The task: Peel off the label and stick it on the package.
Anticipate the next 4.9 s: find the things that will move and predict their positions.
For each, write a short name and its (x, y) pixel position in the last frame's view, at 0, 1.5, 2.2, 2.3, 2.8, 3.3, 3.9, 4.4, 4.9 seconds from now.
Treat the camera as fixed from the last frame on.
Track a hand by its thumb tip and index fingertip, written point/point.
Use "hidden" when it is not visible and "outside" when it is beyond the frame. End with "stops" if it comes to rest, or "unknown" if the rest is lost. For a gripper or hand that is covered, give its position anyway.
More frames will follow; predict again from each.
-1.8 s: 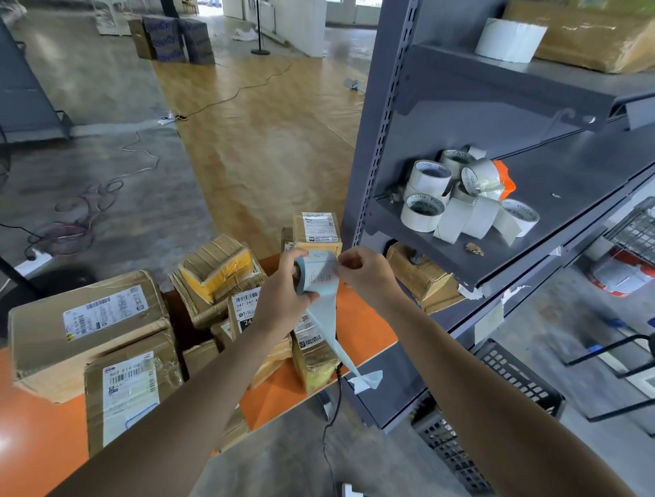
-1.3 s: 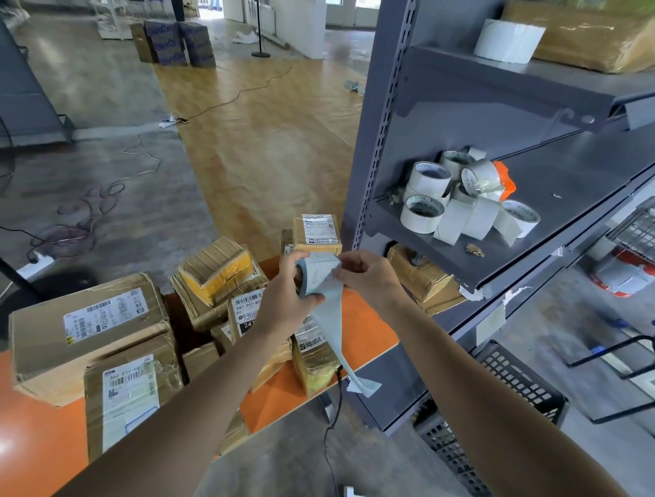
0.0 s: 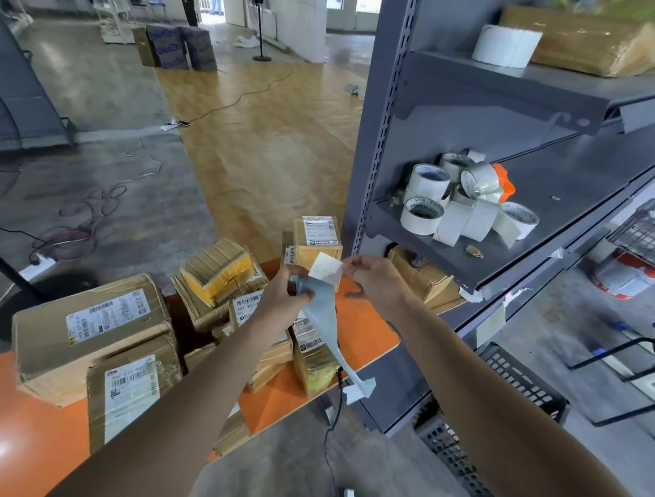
label roll with blue backing: (310, 288) (372, 300) (364, 318) (361, 318) (365, 325) stops
small white label: (326, 268) (353, 291) (344, 298) (343, 299) (326, 298) (277, 303) (242, 334) (245, 343) (246, 347)
left hand: (313, 292)/(308, 271) (335, 294)/(340, 298) (335, 308)/(337, 307) (335, 311)/(336, 309) (315, 311)/(319, 311) (258, 307)/(261, 309) (214, 340)/(225, 347) (230, 344)/(220, 358) (233, 352)/(226, 353)
right hand: (343, 267)/(338, 268) (371, 298)/(366, 283) (364, 328)/(366, 308) (356, 330)/(362, 311) (341, 294)/(337, 302) (292, 301)/(289, 305) (261, 323)/(262, 336) (262, 331)/(263, 344) (254, 334)/(274, 321)

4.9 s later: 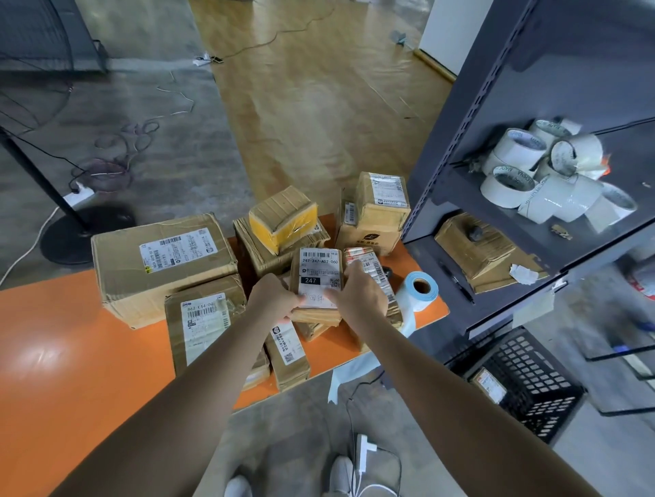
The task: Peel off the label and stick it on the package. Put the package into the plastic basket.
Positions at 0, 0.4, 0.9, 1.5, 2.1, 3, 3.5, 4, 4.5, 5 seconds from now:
small white label: (317, 297) (321, 297) (322, 291) (350, 278) (373, 341) outside outside outside outside (612, 380)
small cardboard package marked 247: (318, 282) (321, 283) (318, 273) (341, 253) (377, 298) outside outside outside outside (607, 372)
left hand: (304, 300)/(296, 301) (311, 277)/(294, 286) (311, 310)/(301, 293) (330, 261)/(321, 269) (356, 310)/(341, 296) outside outside outside outside/(636, 365) (607, 388)/(580, 367)
right hand: (327, 286)/(347, 276) (325, 278)/(347, 280) (327, 301)/(342, 274) (362, 256)/(370, 250) (398, 314)/(410, 298) outside outside outside outside (618, 368)/(610, 364)

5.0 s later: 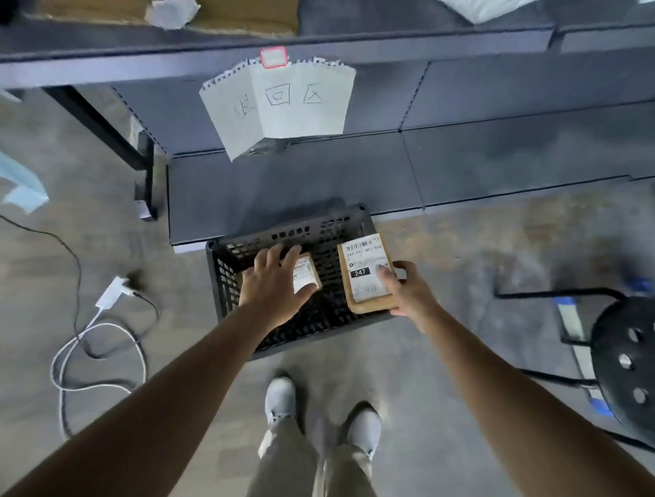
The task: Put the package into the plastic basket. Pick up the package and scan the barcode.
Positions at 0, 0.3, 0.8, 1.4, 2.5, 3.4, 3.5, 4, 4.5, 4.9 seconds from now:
small white label: (369, 285) (346, 278) (336, 275) (333, 274) hidden hidden hidden hidden hidden hidden
small cardboard package marked 247: (367, 272) (345, 268) (333, 266) stops
left hand: (313, 282)/(294, 241) (312, 282)/(298, 254) (310, 272)/(297, 249) (305, 274)/(280, 236) unknown
right hand: (377, 267)/(391, 264) (353, 263)/(361, 262) (344, 259)/(349, 258) (335, 253)/(349, 233) unknown

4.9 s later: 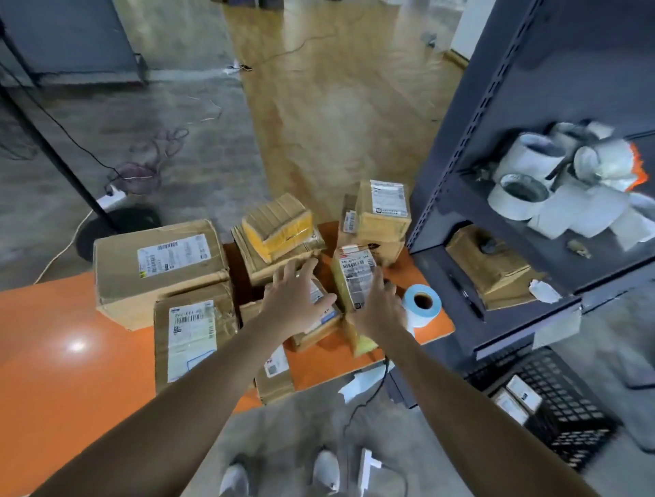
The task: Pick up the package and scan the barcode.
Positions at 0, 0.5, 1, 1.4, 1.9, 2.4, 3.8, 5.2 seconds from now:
long package with yellow tape: (357, 292) (338, 280) (335, 280) (331, 276) (328, 275) (338, 260) (297, 221) (319, 287)
black corded barcode scanner: (387, 311) (387, 311) (387, 311) (387, 311) (386, 308) (421, 252) (344, 217) (377, 288)
left hand: (334, 292)/(314, 254) (325, 245)/(290, 232) (308, 296)/(306, 248) (307, 293)/(296, 246) (307, 295)/(289, 245) (315, 279)/(296, 234) (277, 240)/(256, 199) (264, 273)/(300, 228)
right hand: (349, 315)/(379, 265) (342, 312)/(360, 248) (359, 270)/(364, 242) (390, 286)/(384, 301) (385, 283)/(380, 299) (410, 230)/(411, 259) (332, 187)/(328, 221) (362, 274)/(370, 292)

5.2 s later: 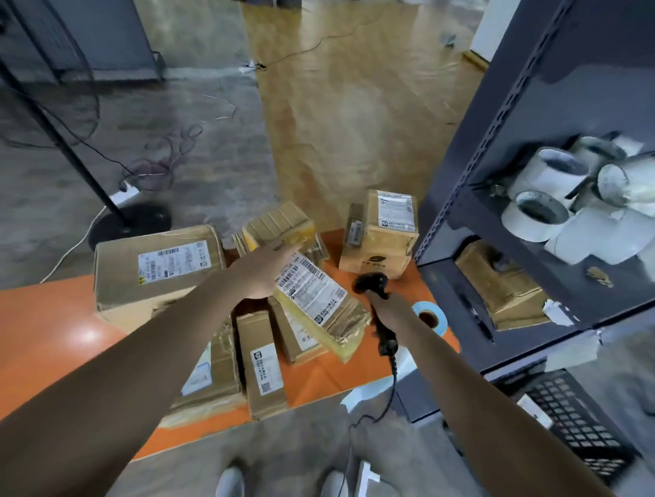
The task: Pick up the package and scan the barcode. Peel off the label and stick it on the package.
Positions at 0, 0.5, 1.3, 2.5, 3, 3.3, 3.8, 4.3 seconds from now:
label roll with blue backing: (428, 321) (428, 321) (432, 322) (427, 262) (418, 238) (419, 241) (415, 256) (412, 262)
black corded barcode scanner: (379, 307) (367, 324) stops
small white label: hidden hidden hidden (439, 257) (431, 239) (425, 226) (417, 254) (416, 263)
left hand: (262, 285)/(302, 240) (272, 285)/(308, 238) (394, 308)/(411, 251) (427, 256)/(416, 248) (415, 244)/(403, 247) (422, 261)/(405, 234) (405, 227)/(403, 243) (402, 243)/(397, 253)
right hand: (365, 290)/(372, 309) (361, 315)/(362, 325) (396, 299)/(396, 295) (447, 275)/(448, 269) (437, 261)/(435, 256) (439, 258)/(428, 255) (430, 280)/(433, 268) (435, 261)/(434, 248)

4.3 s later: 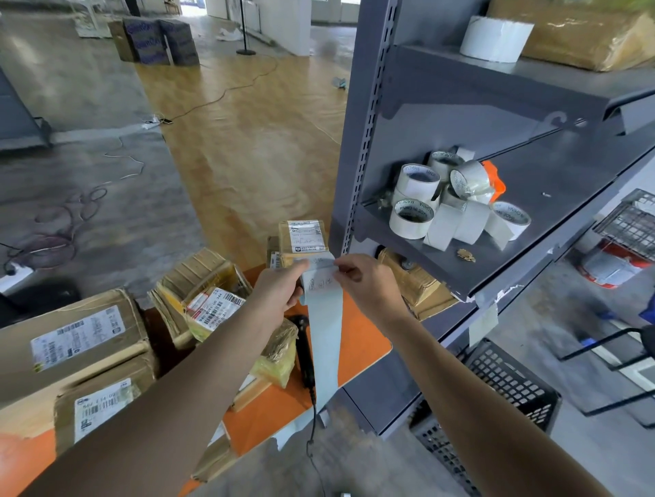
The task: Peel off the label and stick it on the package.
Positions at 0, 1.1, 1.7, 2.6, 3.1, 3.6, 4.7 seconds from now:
label roll with blue backing: (320, 278) (322, 283) (350, 300) (351, 319) (347, 328) stops
small white label: (322, 278) (326, 285) (335, 289) (329, 283) (327, 285) (310, 280) (248, 327)
left hand: (306, 263)/(305, 272) (308, 270)/(307, 278) (317, 279)/(320, 280) (316, 285)/(317, 288) (314, 287)/(314, 286) (294, 289)/(297, 287) (230, 342)/(235, 346)
right hand: (337, 272)/(335, 261) (340, 283)/(344, 288) (351, 287)/(349, 290) (355, 318)/(363, 277) (342, 340)/(349, 322) (327, 284)/(323, 299) (257, 308)/(261, 314)

